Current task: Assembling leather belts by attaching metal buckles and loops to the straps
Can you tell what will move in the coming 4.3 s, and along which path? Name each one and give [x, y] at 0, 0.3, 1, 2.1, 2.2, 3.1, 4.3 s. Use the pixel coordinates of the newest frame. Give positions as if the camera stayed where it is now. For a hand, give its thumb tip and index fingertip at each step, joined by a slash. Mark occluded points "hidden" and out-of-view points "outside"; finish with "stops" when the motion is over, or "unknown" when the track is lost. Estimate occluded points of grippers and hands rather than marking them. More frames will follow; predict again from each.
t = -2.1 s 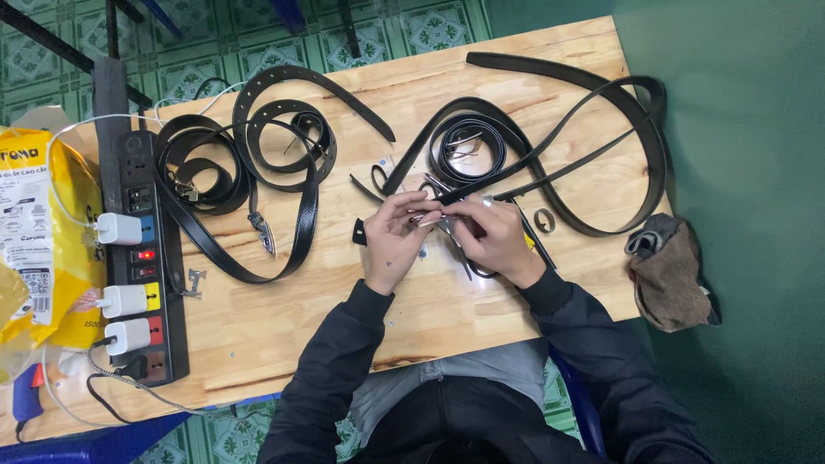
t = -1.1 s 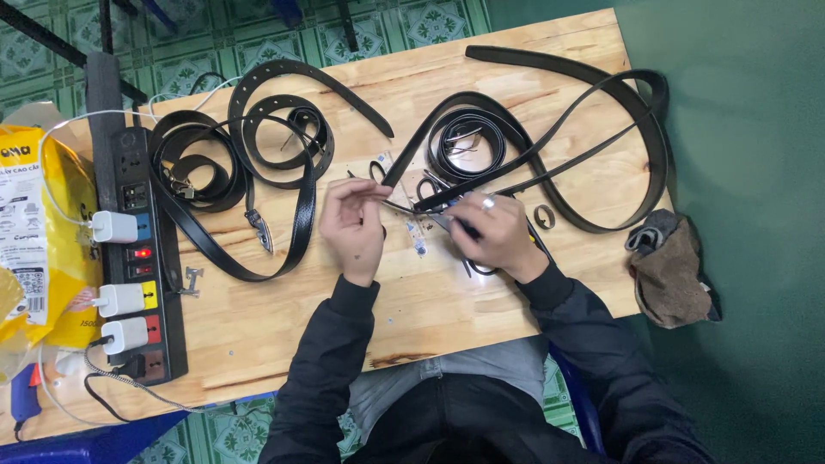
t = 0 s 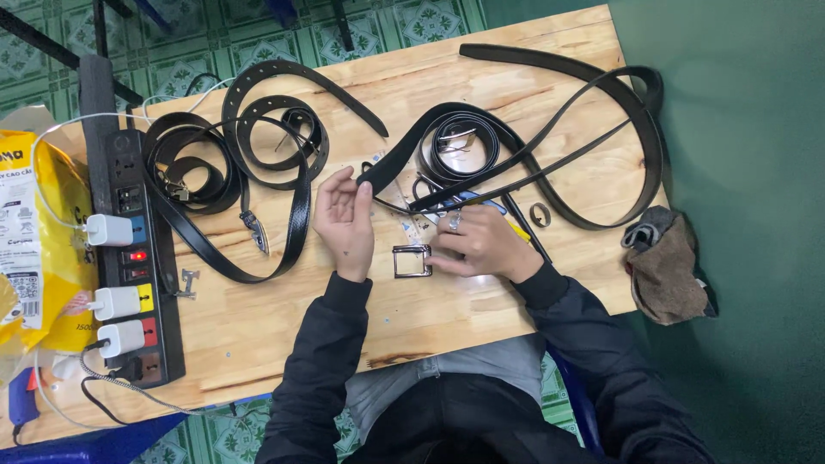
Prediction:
wide black leather strap: [567, 217] [570, 216] [568, 204] [573, 209] [577, 208] [573, 210] [547, 216]
narrow black leather strap: [652, 80] [652, 80] [652, 80] [652, 80] [652, 80] [652, 80] [636, 116]
left hand: [363, 185]/[350, 173] [356, 181]/[349, 173] [359, 185]/[362, 171] [367, 192]/[366, 188] [363, 193]/[365, 188] [272, 230]/[277, 239] [428, 202]/[454, 171]
right hand: [424, 258]/[443, 250] [425, 252]/[439, 245] [447, 254]/[453, 247] [464, 207]/[482, 234] [464, 206]/[482, 230] [495, 172]/[504, 151] [489, 202]/[491, 195]

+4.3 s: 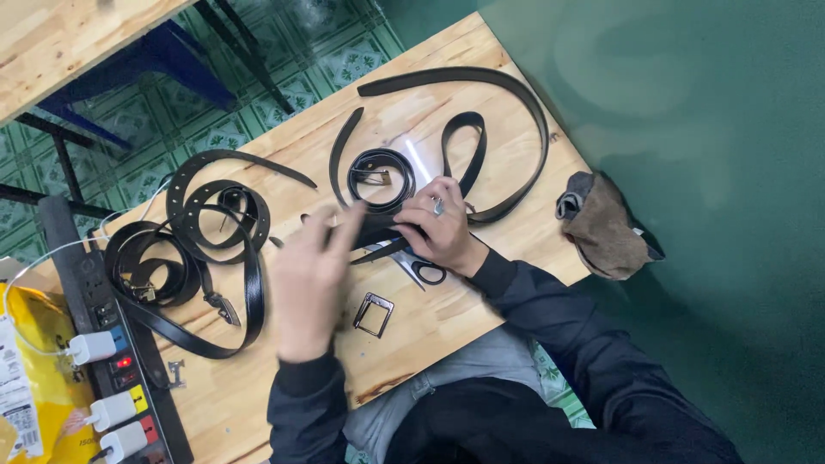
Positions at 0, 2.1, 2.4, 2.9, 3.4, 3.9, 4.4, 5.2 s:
wide black leather strap: [445, 222] [66, 331] outside [23, 371] [204, 350] [247, 368] [308, 326] [313, 322]
narrow black leather strap: [472, 119] [453, 114] [466, 129] [438, 88] [549, 157] [562, 160] stops
coiled black belt with buckle: [380, 179] [380, 179] [380, 179] [380, 179] [380, 179] [375, 183] [394, 148] [487, 132]
left hand: [337, 242]/[347, 210] outside outside outside [145, 343]/[148, 305] [195, 351]/[193, 329] [223, 337]/[238, 304] [223, 333]/[229, 299]
right hand: [393, 225]/[396, 217] [369, 254]/[362, 250] [384, 246]/[375, 240] [454, 105]/[445, 88] [445, 123]/[444, 115] [369, 227]/[367, 180] [379, 187]/[381, 139] [437, 147]/[449, 138]

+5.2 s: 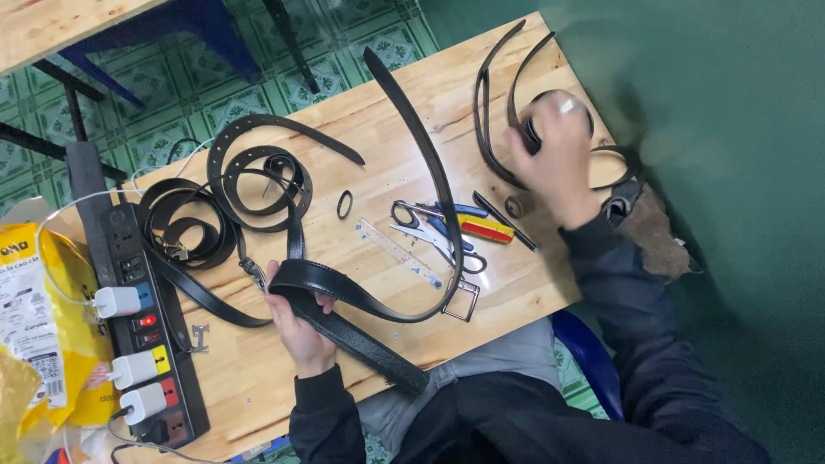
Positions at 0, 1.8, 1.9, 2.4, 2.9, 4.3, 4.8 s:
wide black leather strap: [355, 294] [383, 230] [379, 224] [331, 214] [346, 239] [399, 235] [422, 234]
left hand: [267, 295]/[272, 261] outside outside outside/[227, 439] outside/[210, 443] [405, 426]/[383, 430] [408, 431]/[410, 432]
right hand: [509, 130]/[525, 122] [437, 43]/[432, 15] [437, 49]/outside outside outside/[458, 9] [418, 126]/[397, 118] [431, 210]/[408, 167]

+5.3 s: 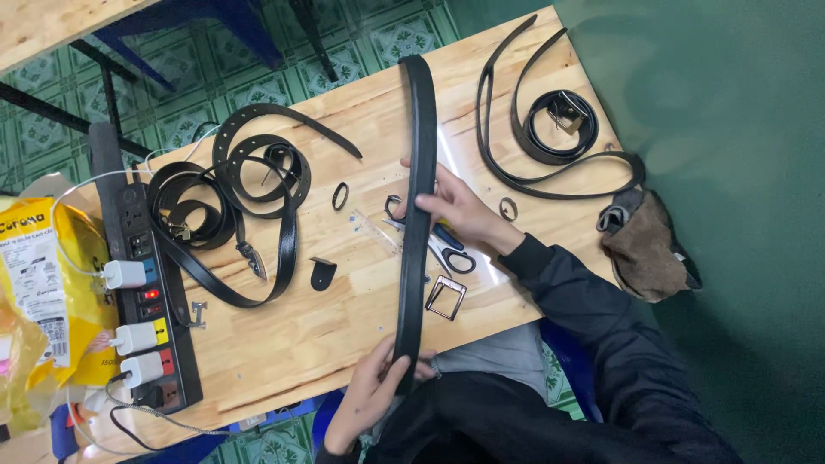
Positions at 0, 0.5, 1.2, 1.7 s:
silver square buckle: [445, 298] [445, 298] [445, 295] [413, 278]
wide black leather strap: [420, 206] [411, 143] [425, 131] [420, 124]
left hand: [409, 357]/[419, 336] [419, 220]/[422, 208] [454, 321]/[429, 280] [416, 285]/[391, 259]
right hand: [417, 199]/[403, 165] [414, 204]/[403, 162] [417, 188]/[423, 137] [412, 182]/[418, 146]

